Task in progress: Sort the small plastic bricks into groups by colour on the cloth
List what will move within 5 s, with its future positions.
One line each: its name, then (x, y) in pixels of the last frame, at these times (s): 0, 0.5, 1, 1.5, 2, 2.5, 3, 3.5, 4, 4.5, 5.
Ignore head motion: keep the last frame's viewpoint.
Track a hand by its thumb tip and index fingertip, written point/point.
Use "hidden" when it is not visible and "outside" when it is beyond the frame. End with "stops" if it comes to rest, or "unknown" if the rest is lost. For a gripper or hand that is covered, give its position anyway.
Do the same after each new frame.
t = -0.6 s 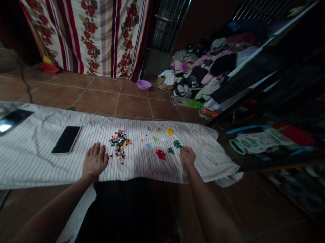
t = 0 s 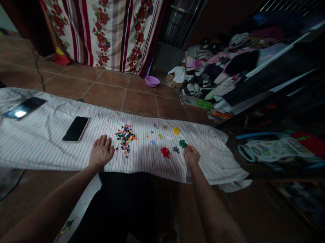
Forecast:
small grey brick: hidden hidden hidden hidden hidden hidden hidden hidden hidden (122, 143) (131, 140)

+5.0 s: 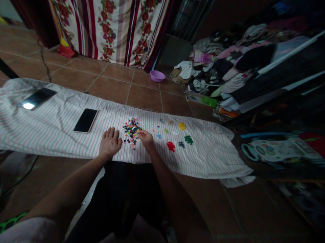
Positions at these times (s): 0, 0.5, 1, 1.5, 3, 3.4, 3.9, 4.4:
small grey brick: (138, 133) (145, 130) (165, 124) (165, 122) hidden hidden hidden hidden
right hand: (138, 135)/(137, 133) (146, 129)/(147, 129) (165, 124)/(165, 123) (167, 123)/(165, 122) (157, 124)/(154, 122) (135, 134)/(132, 135) stops

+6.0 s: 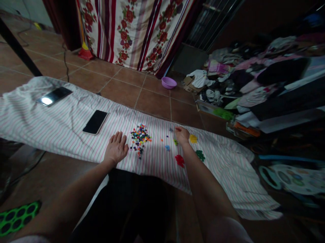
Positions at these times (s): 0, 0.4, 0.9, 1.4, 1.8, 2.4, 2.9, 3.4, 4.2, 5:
small grey brick: hidden hidden hidden hidden hidden hidden hidden hidden (136, 142) (148, 137)

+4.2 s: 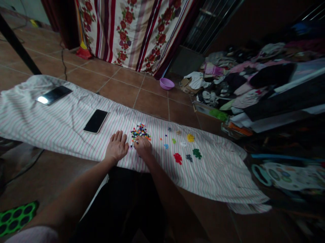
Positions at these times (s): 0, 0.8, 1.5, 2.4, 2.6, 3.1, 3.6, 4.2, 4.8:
small grey brick: (136, 141) (148, 136) (166, 134) (173, 130) (171, 130) (171, 130) hidden hidden hidden
right hand: (137, 141)/(136, 141) (148, 138)/(147, 137) (167, 137)/(165, 134) (175, 132)/(173, 129) (174, 131)/(172, 130) (173, 131)/(172, 129) (177, 133)/(173, 131) (151, 144)/(147, 143) (140, 143)/(136, 140)

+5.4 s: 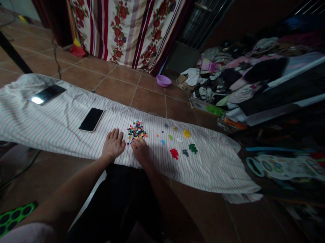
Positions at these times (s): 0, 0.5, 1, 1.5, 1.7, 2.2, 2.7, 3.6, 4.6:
small purple brick: hidden (131, 144) (134, 140) (141, 139) (142, 139) (148, 136) (154, 134) (163, 132) (163, 132)
right hand: (132, 144)/(130, 143) (131, 144)/(129, 144) (136, 141)/(134, 139) (142, 141)/(140, 138) (142, 140)/(141, 138) (149, 137)/(149, 136) unknown

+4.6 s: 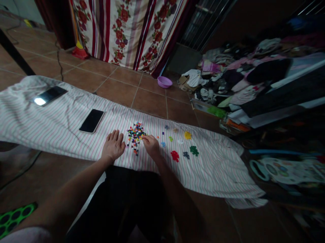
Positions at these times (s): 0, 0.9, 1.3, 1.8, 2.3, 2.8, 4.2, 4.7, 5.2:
small purple brick: hidden hidden hidden hidden (134, 138) (138, 138) (165, 134) stops
right hand: (144, 139)/(140, 138) (134, 140)/(131, 140) (133, 139)/(133, 140) (133, 140)/(132, 140) (135, 140)/(133, 139) (139, 141)/(136, 138) (167, 134)/(164, 135) stops

